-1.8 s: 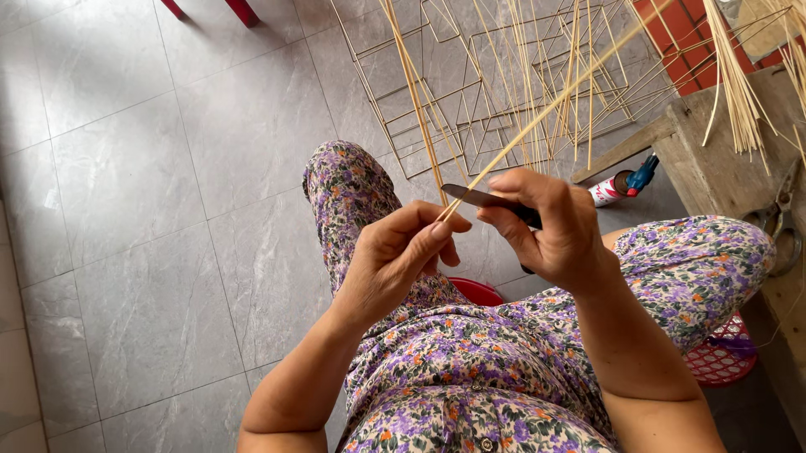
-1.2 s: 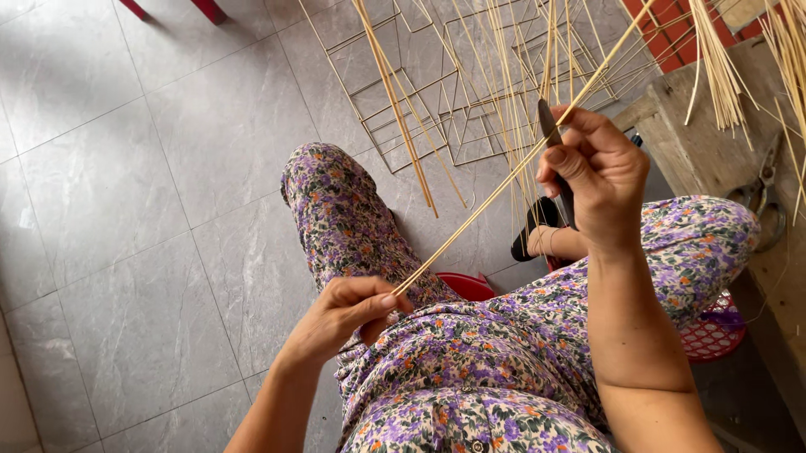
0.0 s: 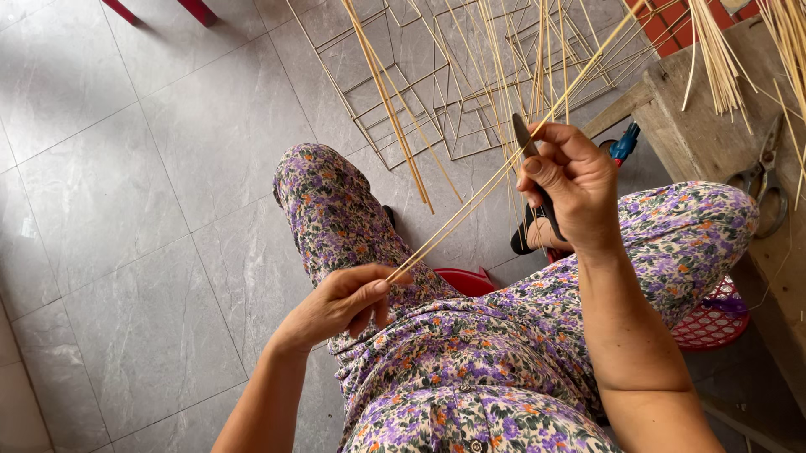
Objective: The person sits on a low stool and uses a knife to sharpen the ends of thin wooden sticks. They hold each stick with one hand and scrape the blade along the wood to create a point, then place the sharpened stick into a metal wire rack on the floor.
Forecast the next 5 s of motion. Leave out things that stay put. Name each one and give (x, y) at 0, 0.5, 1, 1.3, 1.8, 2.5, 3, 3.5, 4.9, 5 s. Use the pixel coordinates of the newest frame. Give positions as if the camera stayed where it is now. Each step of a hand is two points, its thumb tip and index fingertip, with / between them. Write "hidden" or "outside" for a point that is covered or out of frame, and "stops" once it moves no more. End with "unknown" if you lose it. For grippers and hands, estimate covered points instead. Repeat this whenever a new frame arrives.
black-handled knife: (536, 174) (534, 171) (587, 124) (606, 111) (662, 102) (639, 117) (629, 114) (608, 117) (558, 164) (559, 166)
thin bamboo stick: (514, 159) (517, 145) (510, 149) (513, 148) (368, 80) (488, 58) hidden hidden hidden hidden
thin bamboo stick: (402, 98) (402, 98) (402, 98) (402, 98) (402, 98) (402, 98) (402, 98) (402, 98) (403, 96) (406, 122)
left hand: (386, 278)/(408, 279) (397, 264)/(419, 276) (359, 277)/(379, 289) (353, 277)/(371, 290) (350, 160)/(373, 154) (493, 60)/(482, 51) (499, 62)/(490, 53) (424, 108)/(424, 107) (425, 104)/(429, 103) (408, 114)/(415, 108)
right hand: (528, 160)/(525, 134) (526, 157)/(519, 136) (581, 100)/(574, 81) (604, 84)/(597, 67) (675, 54)/(661, 46) (637, 79)/(630, 74) (626, 80)/(617, 77) (605, 80)/(596, 74) (537, 123)/(531, 117) (536, 119)/(529, 114)

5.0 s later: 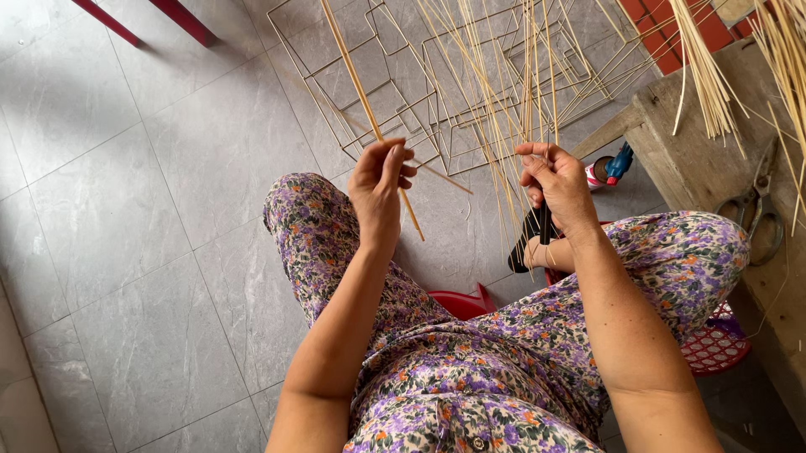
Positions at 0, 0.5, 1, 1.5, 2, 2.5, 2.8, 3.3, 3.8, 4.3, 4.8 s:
black-handled knife: (545, 199) (485, 240) (458, 264) (463, 321) (462, 330) (461, 329) (457, 324) (465, 313) (444, 324) (336, 322) (501, 174)
thin bamboo stick: (397, 154) (368, 231) (378, 270) (333, 336) (336, 336) (334, 332) (332, 329) (351, 298) (418, 256) (341, 185) (444, 203)
left hand: (395, 153)/(402, 146) (382, 235)/(391, 231) (411, 268)/(410, 233) (416, 291)/(422, 245) (419, 291)/(428, 252) (409, 284)/(423, 254) (407, 279)/(415, 256) (405, 280)/(410, 260) (357, 277)/(334, 251) (292, 340)/(332, 344) (363, 332)/(383, 345)
right hand: (522, 154)/(515, 148) (455, 240)/(446, 227) (432, 254)/(423, 242) (471, 294)/(446, 234) (468, 303)/(445, 250) (464, 304)/(445, 249) (460, 294)/(437, 247) (468, 286)/(444, 240) (447, 304)/(417, 280) (344, 337)/(302, 343) (495, 179)/(508, 134)

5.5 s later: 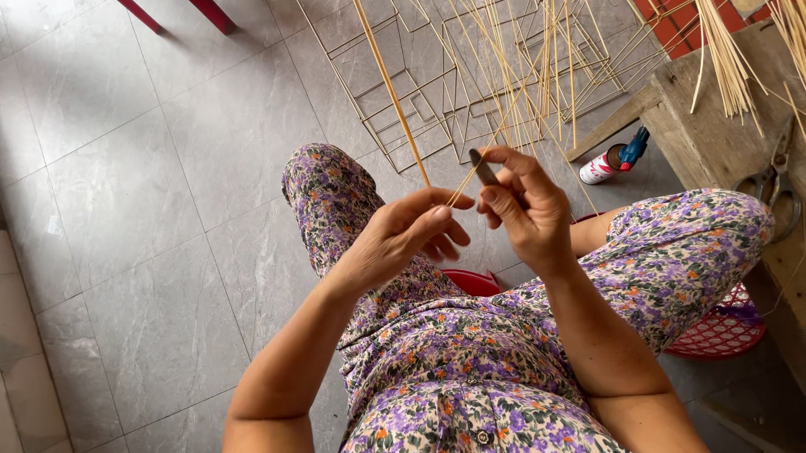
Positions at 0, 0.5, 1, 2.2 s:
black-handled knife: (492, 184) (546, 174) (606, 140) (482, 184)
thin bamboo stick: (476, 169) (508, 155) (467, 195) (417, 75)
left hand: (445, 209)/(469, 207) (416, 252)/(430, 261) (350, 285)/(365, 291) (426, 93)/(434, 85)
right hand: (483, 192)/(487, 154) (536, 153)/(535, 114) (606, 105)/(613, 71) (452, 155)/(446, 160)

